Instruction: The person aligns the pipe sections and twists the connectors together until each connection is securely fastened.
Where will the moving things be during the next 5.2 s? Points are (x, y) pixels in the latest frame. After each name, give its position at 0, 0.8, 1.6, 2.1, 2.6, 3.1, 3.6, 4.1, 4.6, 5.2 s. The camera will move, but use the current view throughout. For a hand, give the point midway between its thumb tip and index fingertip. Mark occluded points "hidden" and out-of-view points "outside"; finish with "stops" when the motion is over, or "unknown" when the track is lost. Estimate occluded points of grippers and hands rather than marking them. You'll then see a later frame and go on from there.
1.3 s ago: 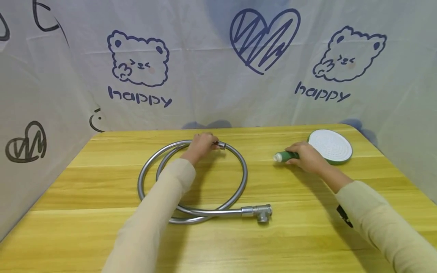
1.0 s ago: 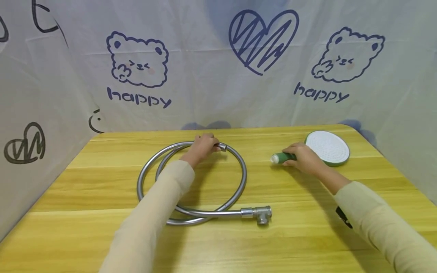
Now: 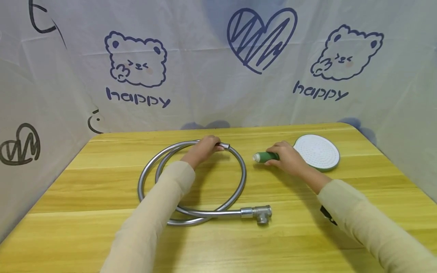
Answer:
green and white shower head: (302, 152) (301, 152) (301, 152) (298, 153) (295, 154) (290, 155) (287, 153) stops
right hand: (262, 156) (262, 153) (268, 155) (262, 153) (258, 152) (252, 153) stops

